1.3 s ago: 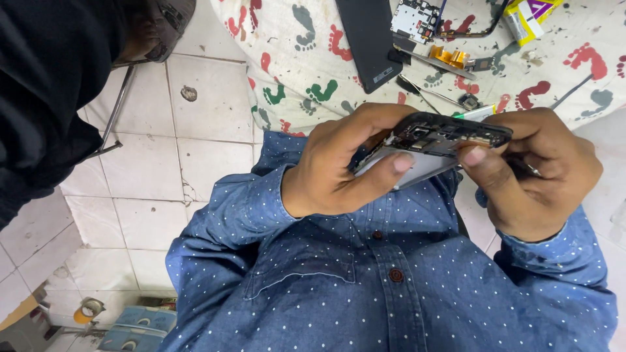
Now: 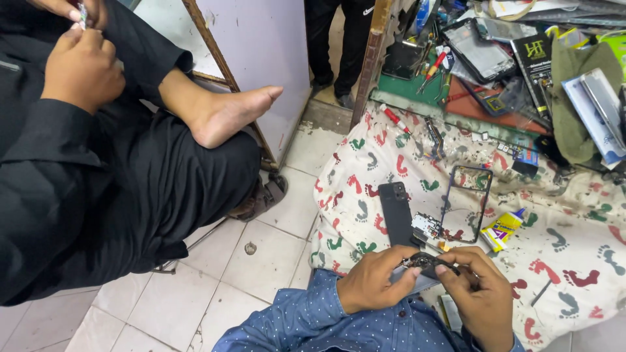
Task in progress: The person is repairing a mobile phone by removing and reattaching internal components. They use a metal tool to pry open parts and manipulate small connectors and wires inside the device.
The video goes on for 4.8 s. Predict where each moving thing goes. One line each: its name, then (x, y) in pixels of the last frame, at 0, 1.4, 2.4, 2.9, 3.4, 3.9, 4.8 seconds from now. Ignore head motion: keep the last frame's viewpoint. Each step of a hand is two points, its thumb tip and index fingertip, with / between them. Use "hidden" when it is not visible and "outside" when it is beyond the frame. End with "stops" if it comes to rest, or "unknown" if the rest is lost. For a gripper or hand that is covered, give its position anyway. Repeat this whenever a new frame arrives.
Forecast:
opened phone chassis: (421, 270) (435, 198) (369, 186) (355, 188) (360, 198) stops
metal scalpel tool: (469, 278) hidden (441, 188) (454, 183) hidden hidden hidden
metal tweezers: (430, 246) (430, 246) (430, 246) (430, 246) (452, 155) (480, 144) (469, 160)
orange flex cable: (443, 245) (443, 245) (443, 245) (443, 245) (443, 245) (453, 219) (469, 177)
black phone rim frame: (466, 204) (466, 204) (466, 204) (466, 204) (466, 204) (477, 130) (468, 144)
left hand: (416, 272)/(418, 255) (424, 203)/(426, 181) (359, 165)/(361, 147) (346, 169)/(343, 156) (353, 180)/(350, 166) stops
right hand: (442, 270)/(443, 260) (453, 193)/(453, 181) (442, 192)/(443, 180) (444, 187)/(444, 177) (435, 190)/(447, 157) (450, 191)/(478, 155) (450, 189)/(463, 187)

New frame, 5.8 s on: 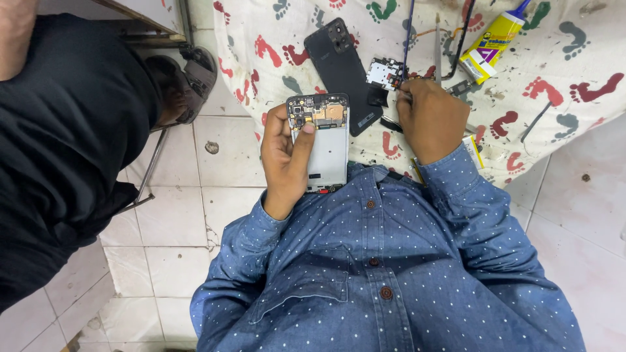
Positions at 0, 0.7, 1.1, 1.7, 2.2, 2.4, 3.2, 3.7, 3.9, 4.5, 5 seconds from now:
opened phone chassis: (321, 143) (338, 152) (376, 162) (378, 168) (382, 172) (383, 172) (386, 174) (380, 180) (382, 181) (385, 182) (386, 187)
metal scalpel tool: hidden (462, 134) (472, 184) (477, 186) (478, 189) (478, 188) (481, 187) (476, 186) (477, 186) (478, 188) (480, 191)
left hand: (309, 126)/(303, 108) (333, 140)/(330, 113) (373, 154)/(373, 122) (375, 156)/(374, 130) (376, 160)/(373, 133) (378, 161)/(373, 131) (380, 165)/(376, 133) (378, 164)/(379, 136) (377, 165)/(379, 138) (380, 173)/(380, 144) (379, 177)/(382, 149)
right hand: (401, 96)/(405, 91) (432, 119)/(440, 120) (423, 155)/(430, 151) (431, 152)/(440, 148) (434, 156)/(442, 152) (431, 154)/(440, 151) (438, 150)/(445, 149) (431, 153)/(439, 150) (432, 153)/(440, 147) (434, 155)/(441, 151) (433, 158)/(443, 158)

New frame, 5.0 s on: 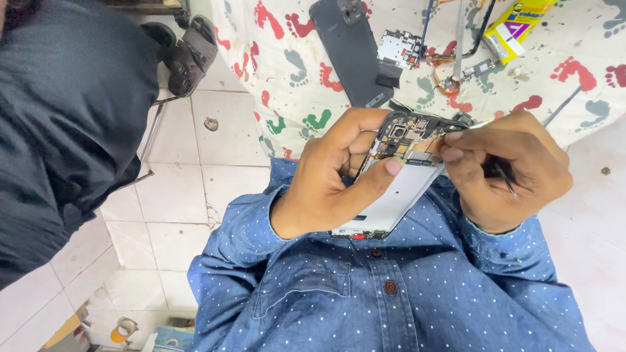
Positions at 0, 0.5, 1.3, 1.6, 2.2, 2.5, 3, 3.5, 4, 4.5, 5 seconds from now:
opened phone chassis: (399, 173) (399, 175) (405, 180) (399, 179) (401, 180) (402, 182) (403, 185) (404, 185) (411, 180) stops
metal scalpel tool: (507, 179) (506, 180) (508, 192) (506, 192) (508, 194) (508, 197) (511, 199) (514, 202) (508, 196) (511, 189) (508, 179)
left hand: (392, 164)/(396, 130) (386, 165)/(391, 127) (385, 170)/(394, 138) (382, 166)/(392, 134) (384, 171)/(393, 136) (382, 173)/(391, 140) (381, 176)/(390, 144) (379, 176)/(389, 142) (389, 181)/(394, 148) (395, 190)/(396, 159) (395, 189)/(397, 160)
right hand: (454, 139)/(465, 140) (454, 139)/(465, 140) (453, 158)/(469, 153) (449, 159)/(467, 154) (452, 157)/(469, 155) (449, 159)/(466, 158) (453, 164)/(474, 159) (455, 169)/(469, 161) (440, 161)/(456, 155) (437, 158)/(453, 155) (438, 154)/(455, 151)

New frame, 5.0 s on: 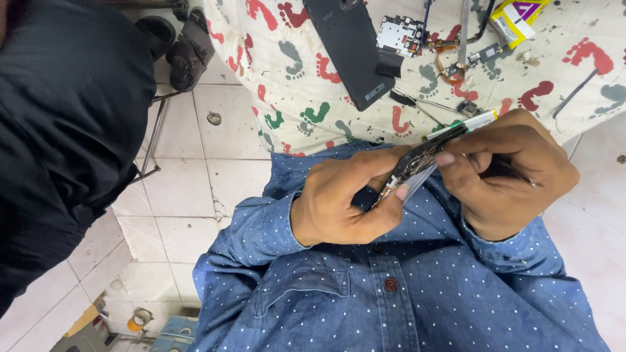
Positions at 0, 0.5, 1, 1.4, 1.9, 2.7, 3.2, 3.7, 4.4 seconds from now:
opened phone chassis: (413, 170) (416, 173) (409, 167) (404, 169) (405, 171) (408, 173) (411, 175) (405, 168) (367, 140)
metal scalpel tool: (518, 173) (518, 146) (507, 148) (502, 150) (496, 155) (495, 159) (496, 163) (485, 153) (406, 199)
left hand: (397, 185)/(399, 155) (400, 190)/(410, 157) (405, 180)/(413, 138) (410, 168)/(415, 136) (413, 163)/(409, 145) (416, 173)/(418, 157) (419, 171)/(420, 156) (413, 156)/(414, 148) (366, 93)/(379, 90)
right hand: (444, 147)/(462, 143) (448, 160)/(460, 137) (438, 154)/(450, 131) (433, 152)/(443, 128) (430, 156)/(442, 134) (434, 161)/(445, 140) (435, 165)/(447, 141) (430, 152)/(440, 127) (376, 197)/(372, 182)

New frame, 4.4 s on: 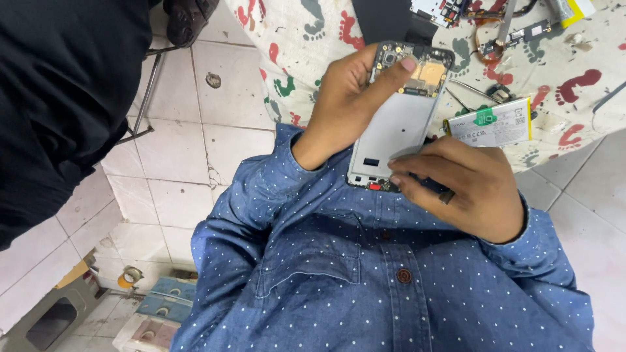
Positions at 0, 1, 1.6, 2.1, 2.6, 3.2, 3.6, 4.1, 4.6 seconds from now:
opened phone chassis: (399, 117) (345, 74) (380, 96) (383, 71) (448, 149) (467, 151) (486, 153) (505, 150) (492, 153)
metal scalpel tool: (435, 188) (364, 187) (522, 174) (522, 139) (577, 161) (576, 178) (592, 195) (611, 193) (601, 152)
left hand: (408, 62)/(421, 60) (332, 28)/(344, 32) (352, 61)/(358, 37) (294, 86)/(299, 46) (467, 127)/(503, 66) (480, 139)/(501, 108) (473, 154)/(510, 97) (464, 164)/(526, 108) (472, 160)/(521, 115)
right hand: (400, 182)/(399, 165) (358, 190)/(365, 180) (454, 153)/(470, 142) (465, 121)/(476, 114) (510, 143)/(527, 132) (498, 143)/(518, 132) (493, 147)/(520, 139) (497, 154)/(527, 142) (492, 153)/(539, 137)

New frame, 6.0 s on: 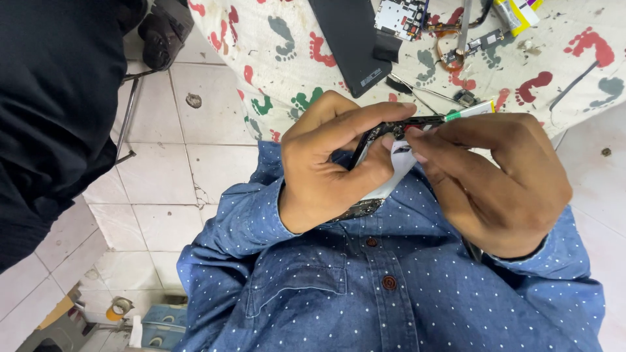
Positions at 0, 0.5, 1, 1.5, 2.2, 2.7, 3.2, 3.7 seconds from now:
opened phone chassis: (391, 161) (393, 158) (402, 164) (409, 154) (407, 133) (399, 127) (416, 130) (417, 140)
metal scalpel tool: hidden hidden hidden hidden (435, 234) (438, 245) (426, 227) (412, 170)
left hand: (385, 143)/(395, 113) (390, 156)/(402, 121) (396, 164)/(407, 137) (386, 180)/(402, 152) (394, 189)/(402, 172) (404, 185)/(411, 158) (406, 175)/(402, 148) (395, 167)/(390, 148)
right hand: (426, 151)/(424, 132) (423, 160)/(423, 150) (427, 172)/(428, 166) (410, 183)/(435, 188) (416, 190)/(424, 171) (423, 184)/(421, 170) (414, 184)/(419, 166) (420, 190)/(421, 188)

